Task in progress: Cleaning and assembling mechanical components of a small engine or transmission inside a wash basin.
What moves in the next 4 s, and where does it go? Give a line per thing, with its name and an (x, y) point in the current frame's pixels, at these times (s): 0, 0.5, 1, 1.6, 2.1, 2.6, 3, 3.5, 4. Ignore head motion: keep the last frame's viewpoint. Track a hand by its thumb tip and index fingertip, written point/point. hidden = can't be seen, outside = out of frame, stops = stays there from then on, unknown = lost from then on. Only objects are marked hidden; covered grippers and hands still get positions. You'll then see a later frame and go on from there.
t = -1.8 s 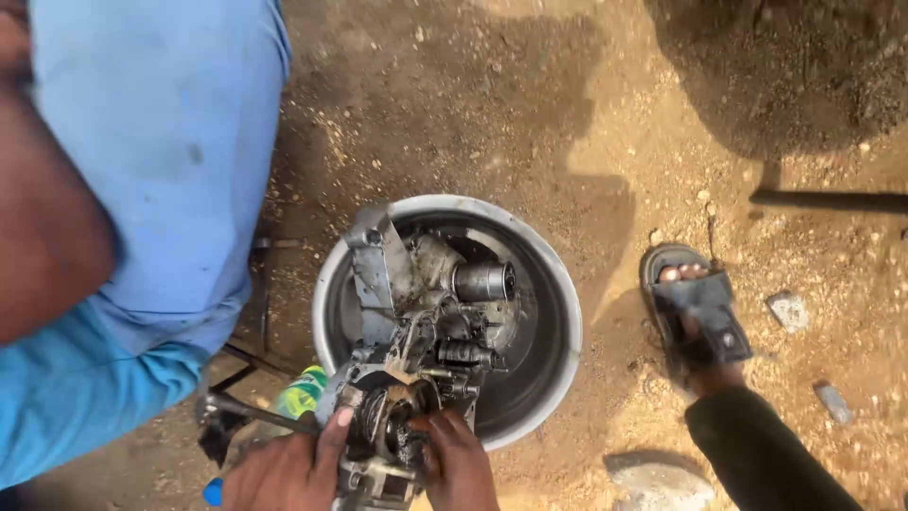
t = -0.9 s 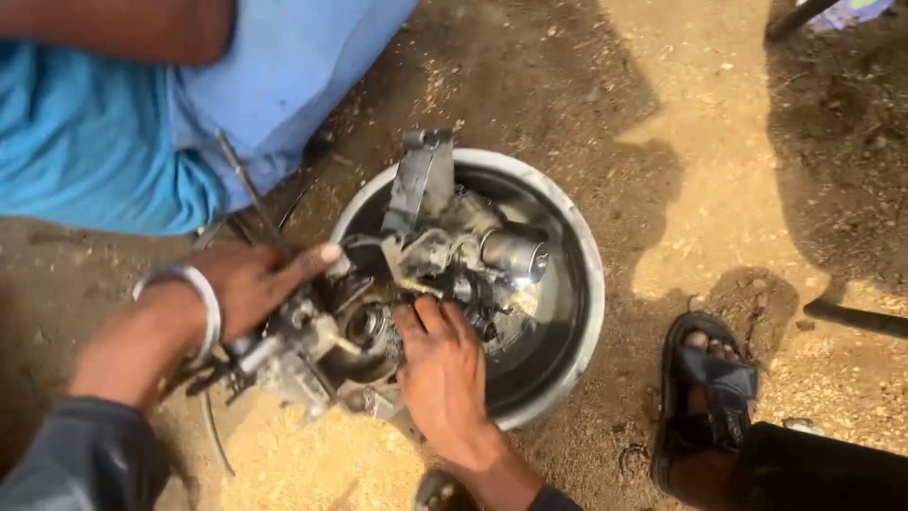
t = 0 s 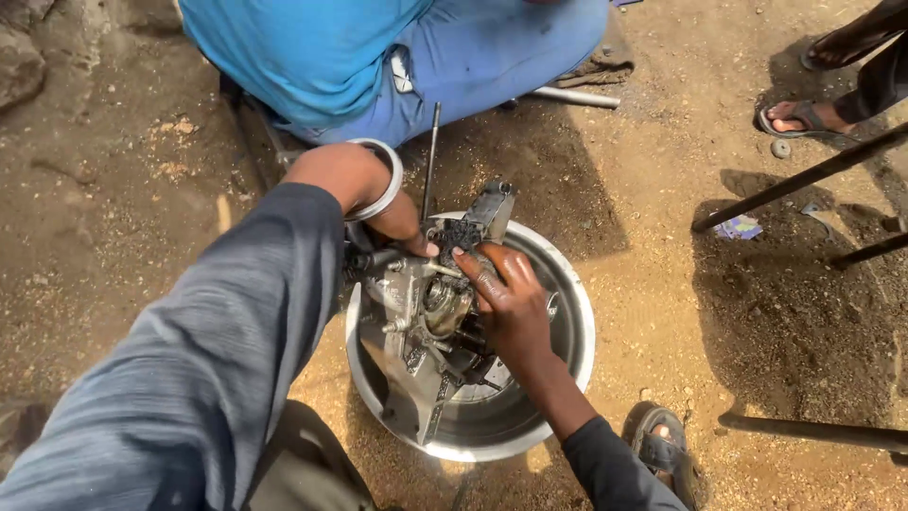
metal engine crankcase: (443, 309) (452, 315) (453, 308) (472, 309) (470, 300) (473, 306) (470, 298) (478, 317) (475, 298)
dark steel wool scrubber: (458, 238) (456, 248) (443, 317) (489, 348) (465, 396) (451, 367) (389, 345) (382, 408) (432, 279)
left hand: (433, 257)/(393, 224) (390, 318)/(398, 242) (392, 312)/(396, 241) (403, 295)/(395, 237) (400, 279)/(384, 251) (409, 303)/(411, 236) (411, 300)/(412, 235) (421, 284)/(428, 218) (405, 226)/(409, 160)
right hand: (485, 293)/(458, 259) (465, 271)/(466, 247) (473, 335)/(454, 311) (513, 368)/(475, 344) (476, 432)/(469, 413) (476, 450)/(472, 422) (455, 386)/(416, 374) (403, 468)/(390, 446) (460, 344)/(446, 322)

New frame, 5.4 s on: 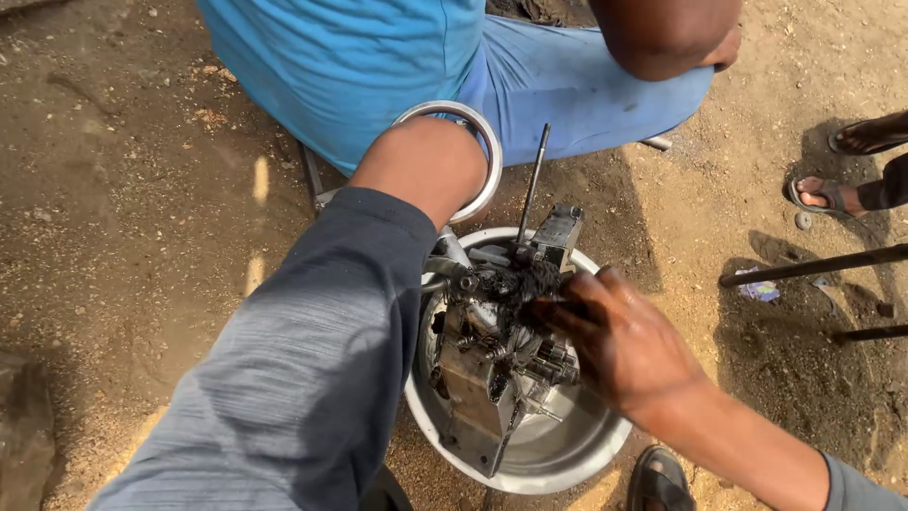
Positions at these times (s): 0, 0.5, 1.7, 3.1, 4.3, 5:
metal engine crankcase: (499, 338) (507, 344) (517, 339) (513, 342) (503, 334) (492, 320)
dark steel wool scrubber: (531, 284) (611, 253) hidden (569, 414) (571, 373) (542, 399)
left hand: (416, 195)/(432, 154) (477, 188)/(500, 136) (399, 296)/(441, 200) (490, 280)/(495, 200) (477, 274)/(495, 200) (463, 287)/(435, 216)
right hand: (580, 348)/(529, 293) (627, 272)/(618, 231) (543, 374)/(543, 367) (551, 432)/(559, 404) (569, 405)/(572, 382) (544, 410)/(546, 396)

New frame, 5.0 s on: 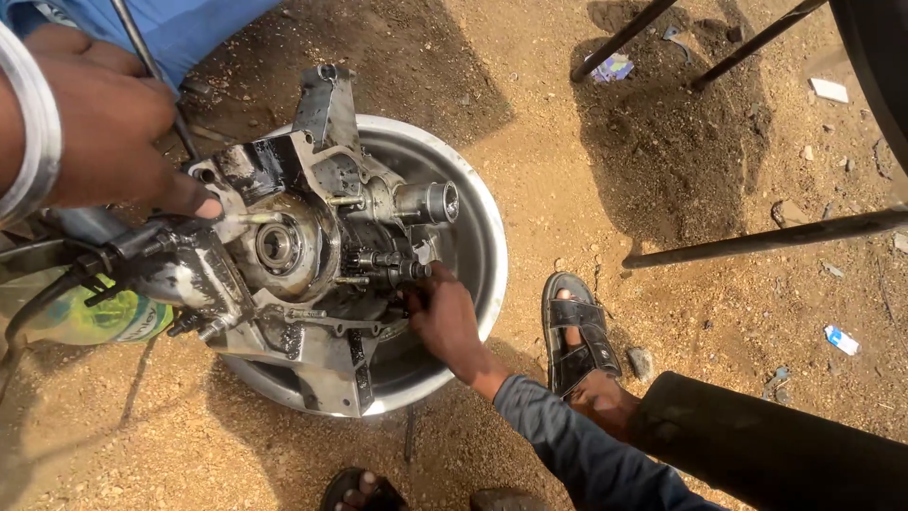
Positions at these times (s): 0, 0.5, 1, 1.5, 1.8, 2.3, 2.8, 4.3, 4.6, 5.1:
metal engine crankcase: (305, 244) (280, 252) (309, 253) (306, 258) (314, 249) (311, 249) (314, 250) (306, 264) stops
dark steel wool scrubber: (416, 294) (395, 303) (417, 294) (427, 231) (383, 225) (431, 252) (372, 234) (310, 225) (293, 257) (301, 244)
left hand: (205, 231)/(112, 149) (185, 198)/(67, 149) (203, 233)/(136, 114) (203, 328)/(164, 146) (206, 323)/(170, 140) (191, 317)/(162, 130) (190, 326)/(166, 133) (189, 326)/(165, 141) (185, 313)/(174, 156) (178, 286)/(180, 150)
right hand: (420, 305)/(420, 288) (394, 317)/(395, 299) (419, 310)/(415, 296) (451, 249)/(443, 228) (424, 203)/(402, 205) (448, 242)/(447, 255) (405, 224)/(384, 234) (339, 256)/(333, 202) (329, 264)/(316, 237) (359, 222)/(313, 197)

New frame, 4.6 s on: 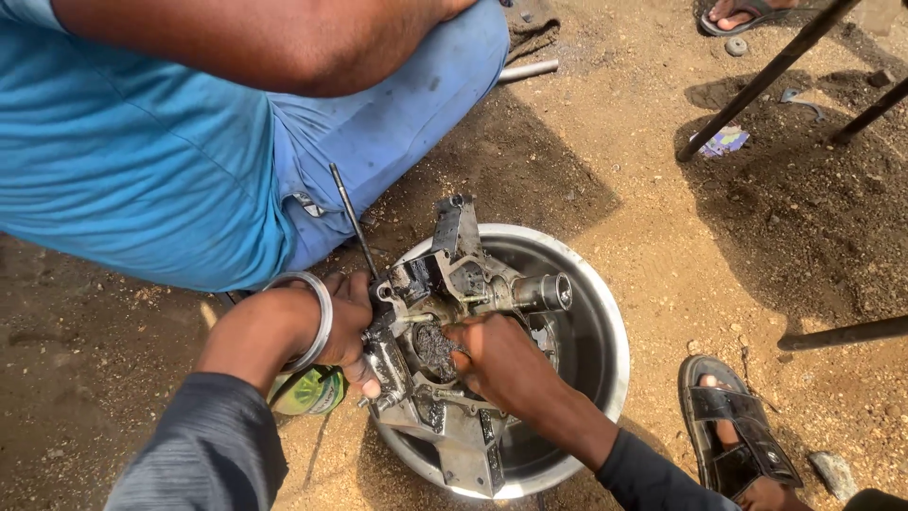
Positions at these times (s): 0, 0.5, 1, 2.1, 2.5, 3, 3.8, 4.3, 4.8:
metal engine crankcase: (437, 348) (438, 349) (451, 346) (436, 328) (434, 328) (444, 321) (437, 344) (425, 345) (451, 354)
dark steel wool scrubber: (434, 348) (439, 338) (457, 338) (428, 343) (429, 342) (444, 343) (518, 340) (554, 339) (529, 332)
left hand: (368, 396)/(356, 286) (363, 377)/(359, 280) (366, 387)/(360, 280) (361, 373)/(334, 298) (371, 372)/(349, 309) (372, 347)/(358, 303) (347, 382)/(315, 296) (336, 382)/(309, 292) (369, 395)/(341, 281)
right hand: (461, 351)/(450, 330) (480, 316)/(444, 300) (509, 336)/(484, 327) (450, 375)/(429, 342) (452, 373)/(431, 336) (466, 377)/(450, 338) (537, 370)/(528, 339) (576, 367)/(581, 343) (542, 357)/(532, 321)

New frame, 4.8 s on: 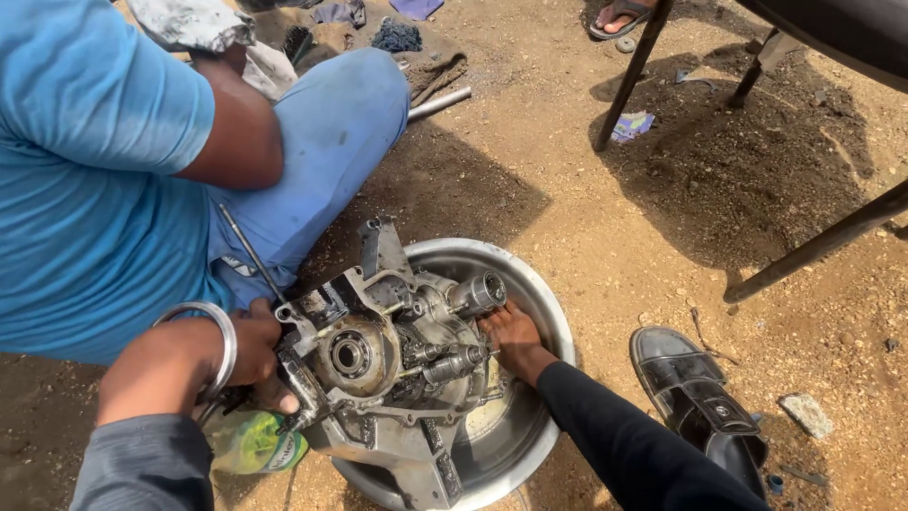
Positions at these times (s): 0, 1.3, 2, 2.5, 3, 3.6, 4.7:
metal engine crankcase: (376, 355) (357, 366) (353, 338) (359, 346) (365, 356) (368, 347) (366, 344)
dark steel wool scrubber: (480, 329) hidden hidden hidden (482, 310) (480, 308) (474, 304)
left hand: (288, 406)/(257, 305) (264, 403)/(257, 300) (184, 382)/(183, 314) unknown
right hand: (495, 351)/(480, 318) (385, 363)/(383, 355) (491, 376)/(488, 352) (464, 310)/(462, 304) (474, 314)/(467, 323) (492, 305)/(471, 309) (450, 275)/(448, 272)

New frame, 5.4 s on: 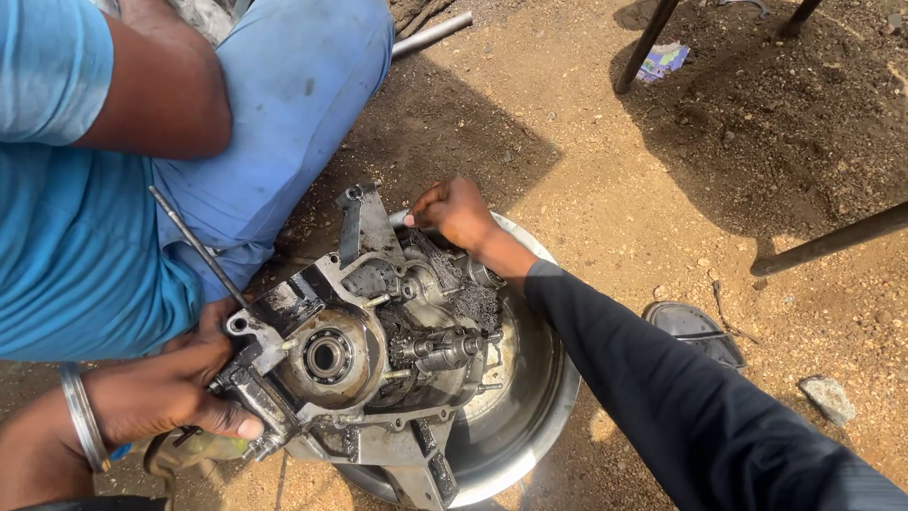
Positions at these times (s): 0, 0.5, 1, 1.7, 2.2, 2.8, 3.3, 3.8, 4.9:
metal engine crankcase: (357, 352) (352, 355) (334, 385) (338, 369) (335, 369) (372, 363) hidden hidden (346, 366)
dark steel wool scrubber: (471, 298) (492, 323) (478, 319) (459, 313) (464, 316) (517, 308) (509, 313) (505, 312) (464, 323)
left hand: (253, 423)/(253, 372) (250, 422)/(245, 386) (239, 428)/(240, 375) (235, 430)/(220, 344) (231, 435)/(225, 376) (210, 397)/(214, 350) unknown
right hand: (407, 225)/(413, 219) (510, 328)/(511, 332) (482, 311)/(480, 309) (432, 278)/(421, 273) (411, 240)/(411, 236) (538, 346)/(531, 339) (488, 360)/(459, 328) (465, 338)/(462, 323) (400, 243)/(389, 245)

